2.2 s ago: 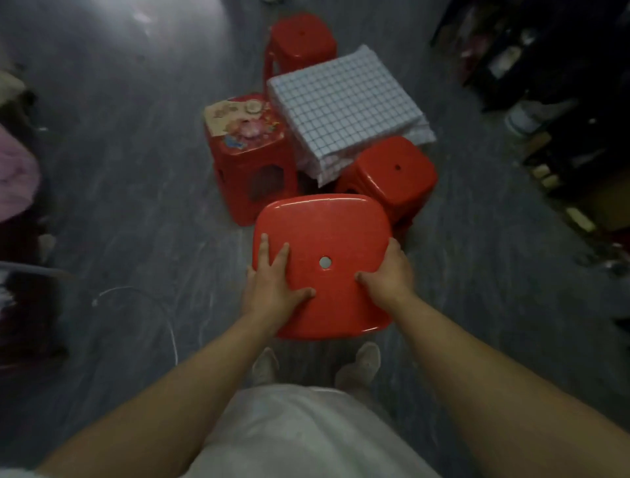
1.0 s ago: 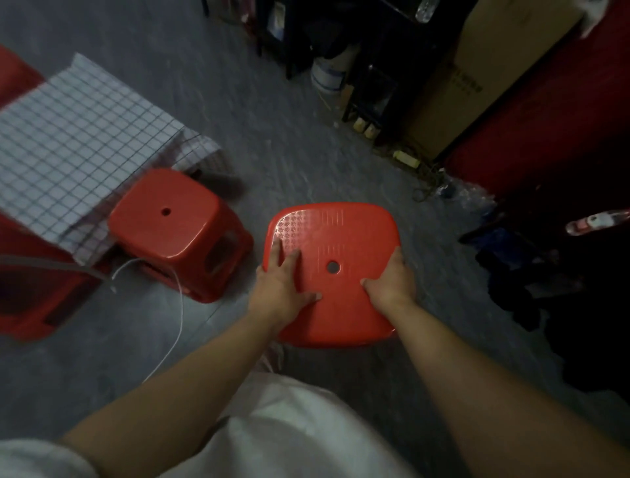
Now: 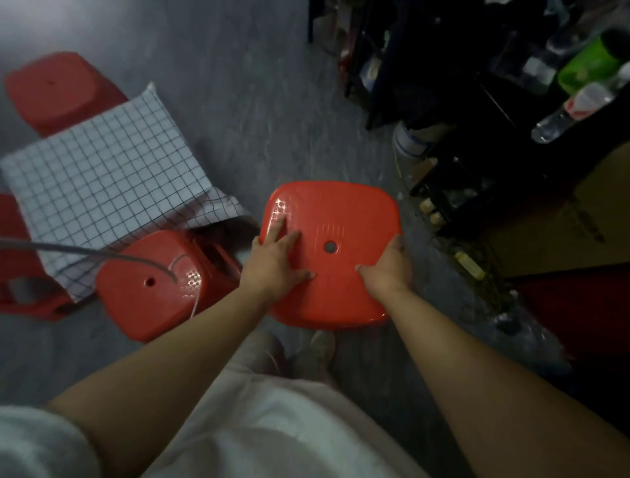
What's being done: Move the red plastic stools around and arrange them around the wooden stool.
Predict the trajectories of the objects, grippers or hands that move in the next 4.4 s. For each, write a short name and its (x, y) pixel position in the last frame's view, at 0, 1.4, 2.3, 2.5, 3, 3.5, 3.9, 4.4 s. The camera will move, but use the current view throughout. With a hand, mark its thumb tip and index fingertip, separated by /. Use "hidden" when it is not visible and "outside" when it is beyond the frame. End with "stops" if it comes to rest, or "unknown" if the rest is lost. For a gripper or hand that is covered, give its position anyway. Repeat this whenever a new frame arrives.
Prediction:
red plastic stool: (331, 251) (248, 96) (234, 128) (234, 128) stops
left hand: (314, 276)/(297, 227) (244, 91)/(217, 77) (227, 124)/(205, 114) (227, 126)/(205, 114) (229, 75)/(207, 58) (278, 1)/outside outside outside
right hand: (356, 265)/(400, 235) (264, 74)/(276, 47) (246, 111)/(253, 88) (246, 111)/(253, 87) (248, 67)/(245, 48) outside outside outside

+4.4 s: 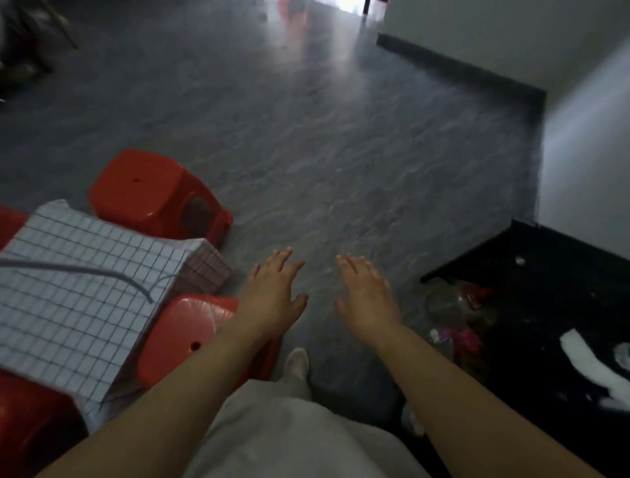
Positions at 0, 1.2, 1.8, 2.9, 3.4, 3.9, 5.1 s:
red plastic stool: (153, 195) (153, 195) (153, 195) (157, 190) (175, 181) (176, 191) (176, 191)
left hand: (307, 294)/(302, 256) (198, 143)/(177, 132) (142, 145)/(115, 148) (164, 181)/(128, 184) (181, 172)/(143, 175) (160, 138)/(120, 134) outside
right hand: (337, 294)/(341, 252) (239, 108)/(223, 86) (159, 104)/(151, 97) (161, 162)/(151, 145) (175, 152)/(161, 137) (152, 128)/(136, 118) outside

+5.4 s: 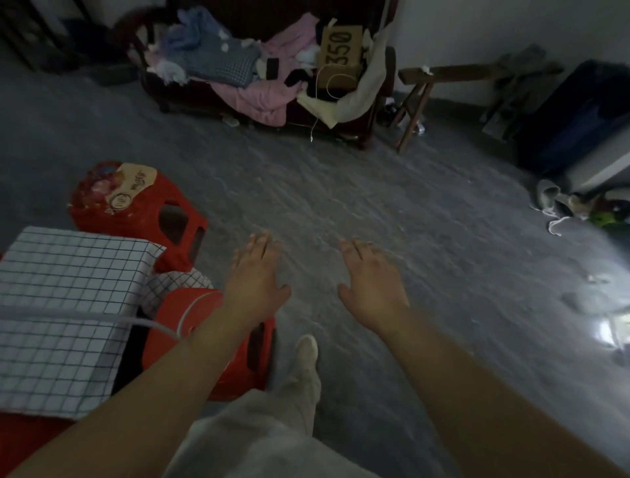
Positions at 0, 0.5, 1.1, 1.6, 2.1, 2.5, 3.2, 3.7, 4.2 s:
red stool with floral print: (133, 207) (133, 207) (133, 207) (133, 207) (133, 207) (127, 204) (138, 214) (149, 194) (139, 183)
left hand: (287, 288)/(276, 239) (264, 181)/(242, 148) (210, 127)/(179, 109) (149, 133)/(109, 127) (101, 140)/(75, 147) (113, 167)/(89, 184) (128, 178)/(97, 194) (140, 161)/(108, 171) (125, 140)/(93, 150)
right hand: (340, 284)/(345, 237) (305, 160)/(298, 127) (244, 98)/(226, 76) (164, 96)/(142, 80) (113, 116)/(95, 108) (112, 156)/(99, 145) (125, 171)/(115, 157) (137, 154)/(126, 141) (124, 137)/(111, 128)

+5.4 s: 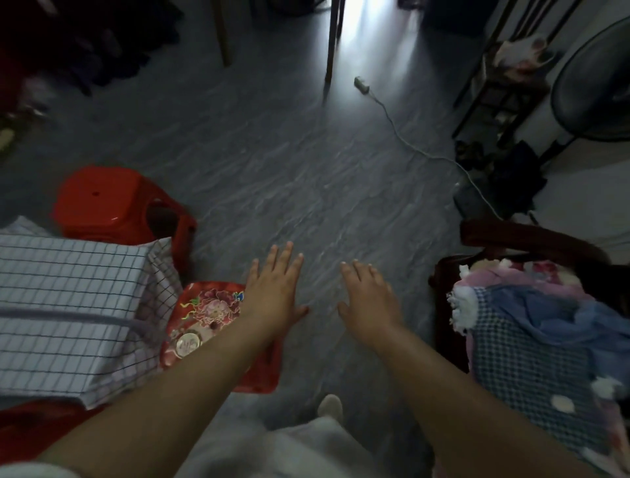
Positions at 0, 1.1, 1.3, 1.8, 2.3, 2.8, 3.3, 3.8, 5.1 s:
red plastic stool: (118, 209) (118, 209) (118, 209) (118, 209) (118, 209) (109, 207) (113, 211) (124, 195) (126, 200)
left hand: (310, 303)/(300, 248) (246, 139)/(214, 114) (231, 127)/(197, 109) (161, 128)/(118, 124) (102, 156)/(66, 161) (112, 182)/(79, 196) (122, 186)/(85, 197) (133, 174)/(98, 182) (76, 73)/(26, 61)
right hand: (341, 298)/(346, 259) (279, 120)/(270, 98) (265, 110)/(255, 93) (172, 96)/(152, 80) (102, 127)/(86, 119) (102, 171)/(89, 162) (110, 182)/(94, 171) (121, 168)/(106, 157) (86, 55)/(59, 41)

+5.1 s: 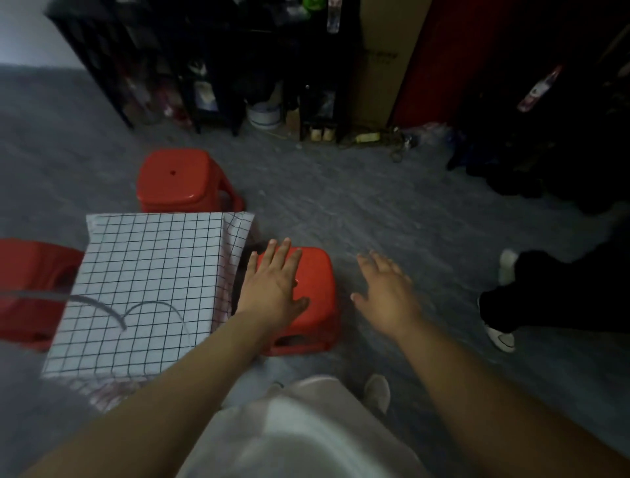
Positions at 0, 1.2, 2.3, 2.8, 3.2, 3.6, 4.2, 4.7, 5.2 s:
red plastic stool: (182, 182) (182, 182) (182, 182) (182, 182) (182, 182) (183, 191) (188, 188) (195, 172) (193, 167)
left hand: (310, 298)/(296, 244) (392, 161)/(371, 132) (282, 98)/(250, 90) (210, 100)/(176, 97) (187, 128)/(160, 139) (182, 159)/(157, 183) (194, 158)/(163, 174) (199, 145)/(169, 158) (194, 187)/(172, 202)
right hand: (352, 293)/(361, 251) (419, 146)/(408, 117) (291, 70)/(268, 56) (221, 67)/(198, 56) (189, 102)/(173, 99) (177, 153)/(163, 144) (181, 149)/(166, 139) (188, 135)/(175, 126) (186, 166)/(166, 165)

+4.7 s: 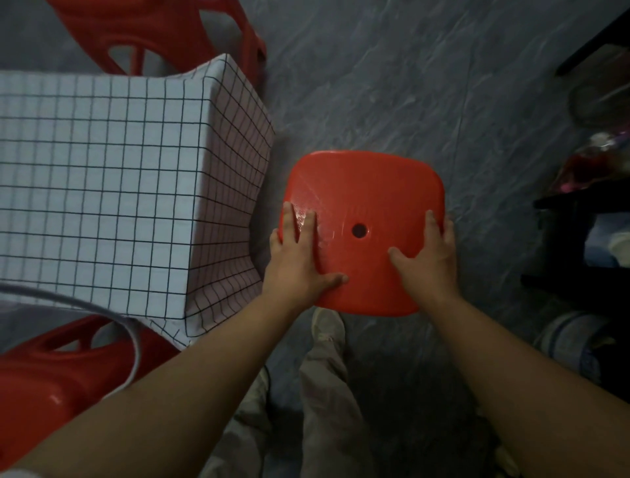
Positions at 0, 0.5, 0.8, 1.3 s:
red plastic stool: (361, 232) (376, 227) stops
left hand: (349, 279)/(310, 208) (216, 272)/(172, 230) (154, 308)/(105, 265) (144, 318)/(97, 278)
right hand: (392, 248)/(432, 210) (253, 260)/(256, 213) (154, 299)/(144, 252) (147, 312)/(141, 272)

